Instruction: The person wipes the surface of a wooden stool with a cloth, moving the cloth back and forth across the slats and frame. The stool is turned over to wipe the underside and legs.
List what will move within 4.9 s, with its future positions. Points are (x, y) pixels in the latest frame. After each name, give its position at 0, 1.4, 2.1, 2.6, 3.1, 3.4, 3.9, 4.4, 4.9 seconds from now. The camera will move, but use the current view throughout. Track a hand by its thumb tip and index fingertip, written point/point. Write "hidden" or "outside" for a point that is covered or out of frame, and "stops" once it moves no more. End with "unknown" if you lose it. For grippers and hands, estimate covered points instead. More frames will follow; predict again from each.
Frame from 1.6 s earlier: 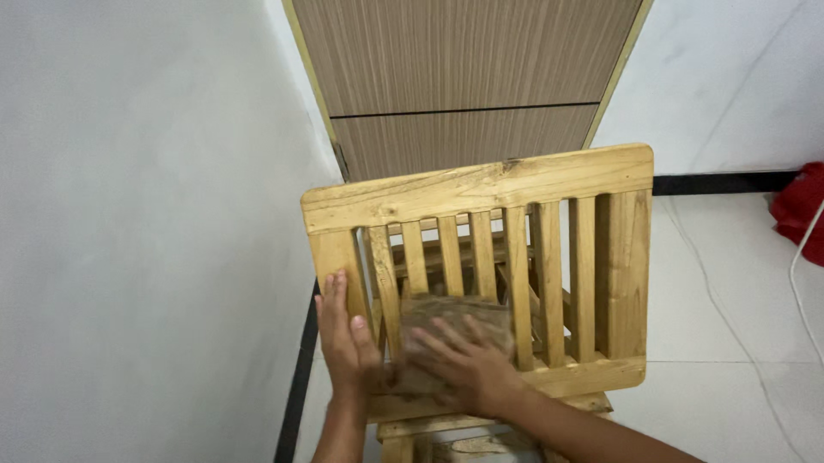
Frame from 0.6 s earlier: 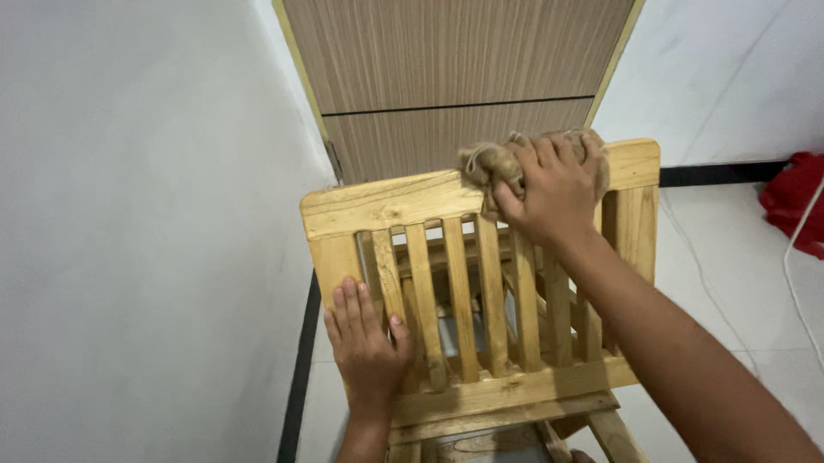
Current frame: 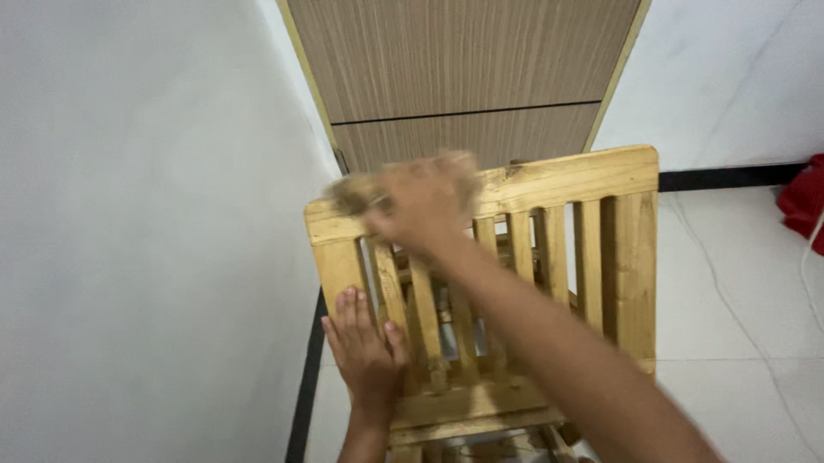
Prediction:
brown striped cloth: (406, 190) (433, 378) (385, 375) (356, 261) (462, 193) (547, 188) (571, 208) (574, 211) (535, 207)
left hand: (385, 324)/(359, 294) (364, 335)/(329, 300) (293, 298)/(291, 285) (370, 336)/(334, 315) (397, 335)/(362, 305) (429, 254)/(411, 211) (424, 247)/(410, 206) stops
right hand: (370, 217)/(384, 179) (424, 433)/(394, 396) (381, 425)/(353, 411) (327, 313)/(308, 266) (412, 245)/(412, 192) (496, 219)/(514, 165) (522, 237)/(539, 183) (522, 236)/(539, 190) (487, 244)/(499, 189)

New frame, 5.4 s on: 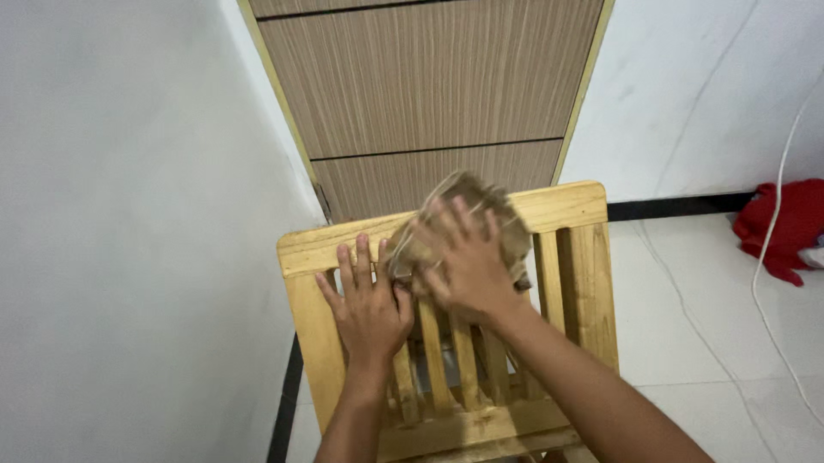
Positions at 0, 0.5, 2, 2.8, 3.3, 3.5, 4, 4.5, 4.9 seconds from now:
brown striped cloth: (460, 237) (463, 227) (533, 235) (578, 242) (547, 230) (547, 296) (540, 233) (538, 229) (492, 259)
right hand: (432, 262)/(424, 217) (431, 252)/(434, 201) (497, 276)/(490, 228) (545, 256)/(558, 211) (514, 241)/(528, 200) (518, 333)/(509, 290) (502, 248)/(515, 204) (507, 236)/(508, 200) (459, 299)/(451, 251)

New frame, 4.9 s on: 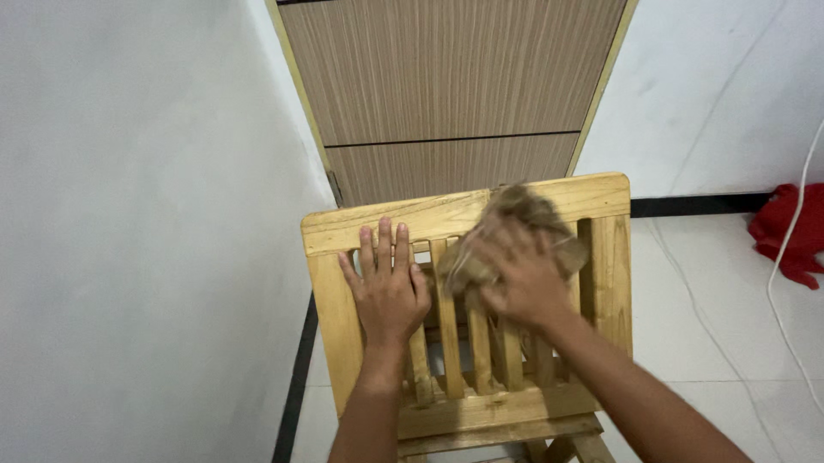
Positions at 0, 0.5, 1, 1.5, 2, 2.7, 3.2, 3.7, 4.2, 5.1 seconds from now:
brown striped cloth: (512, 247) (492, 248) (486, 260) (484, 262) (478, 263) (490, 219) (492, 217) (482, 219) (442, 228) (358, 264)
left hand: (413, 268)/(402, 226) (415, 271)/(394, 230) (405, 271)/(386, 232) (404, 270)/(389, 231) (406, 270)/(386, 232) (410, 270)/(386, 231) (408, 270)/(386, 230) (409, 271)/(382, 230) (471, 256)/(447, 222) (395, 272)/(349, 239)
right hand: (477, 286)/(471, 237) (459, 299)/(449, 251) (450, 313)/(431, 265) (445, 317)/(427, 267) (432, 311)/(418, 263) (447, 239)/(456, 190) (449, 239)/(457, 188) (434, 245)/(445, 193) (490, 204)/(471, 193) (545, 199)/(556, 167)

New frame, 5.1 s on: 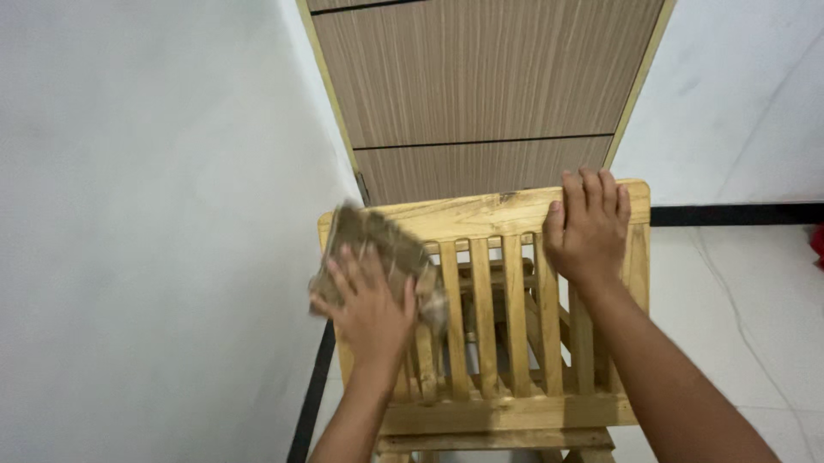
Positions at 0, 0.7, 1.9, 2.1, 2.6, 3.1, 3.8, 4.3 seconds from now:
brown striped cloth: (373, 270) (386, 274) (371, 298) (399, 323) (381, 355) (381, 350) (399, 354) (440, 336)
left hand: (409, 278)/(365, 246) (447, 286)/(411, 239) (402, 298)/(370, 263) (448, 342)/(429, 297) (416, 367)/(405, 327) (420, 367)/(403, 334) (442, 375)/(417, 325) (477, 372)/(489, 328)

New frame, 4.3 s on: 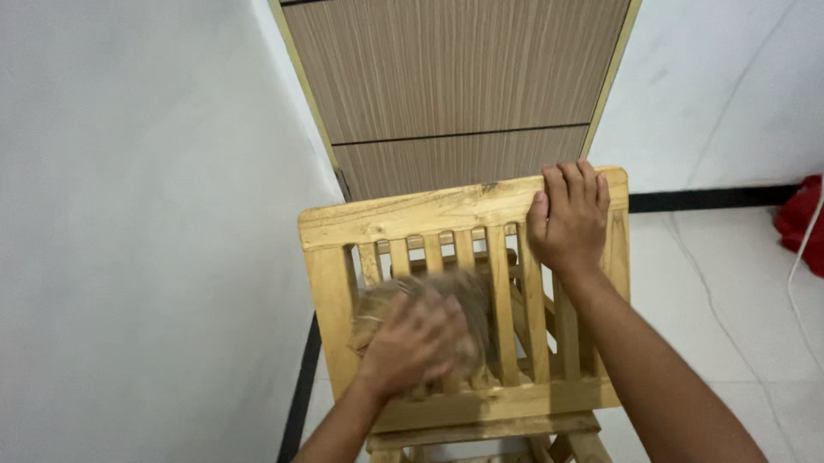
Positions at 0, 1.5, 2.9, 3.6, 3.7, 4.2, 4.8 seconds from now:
brown striped cloth: (421, 324) (440, 285) (482, 348) (454, 276) (451, 287) (397, 227) (422, 249)
left hand: (457, 359)/(469, 315) (486, 311)/(473, 258) (504, 388)/(531, 335) (501, 305)/(487, 247) (498, 322)/(502, 265) (444, 244)/(422, 199) (447, 263)/(439, 218)

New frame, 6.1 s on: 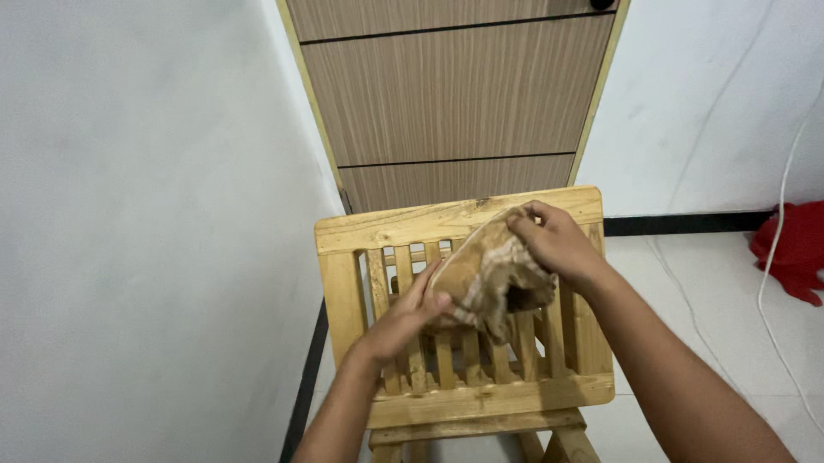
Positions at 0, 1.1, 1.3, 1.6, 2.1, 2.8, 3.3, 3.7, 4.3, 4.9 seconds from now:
brown striped cloth: (494, 273) (474, 280) (490, 280) (459, 280) (538, 238) (549, 253) (556, 238) (564, 261) (550, 293) (548, 341)
left hand: (450, 292)/(447, 262) (394, 242)/(398, 239) (394, 257)/(409, 256) (435, 268)/(417, 243) (407, 282)/(391, 247) stops
right hand: (510, 222)/(507, 226) (528, 245)/(533, 242) (537, 239)/(534, 222) (480, 271)/(475, 254) (513, 247)/(535, 208) (516, 257)/(524, 214) (527, 241)/(549, 205) (536, 265)/(555, 226) (517, 298)/(537, 257) (512, 356)/(514, 308)

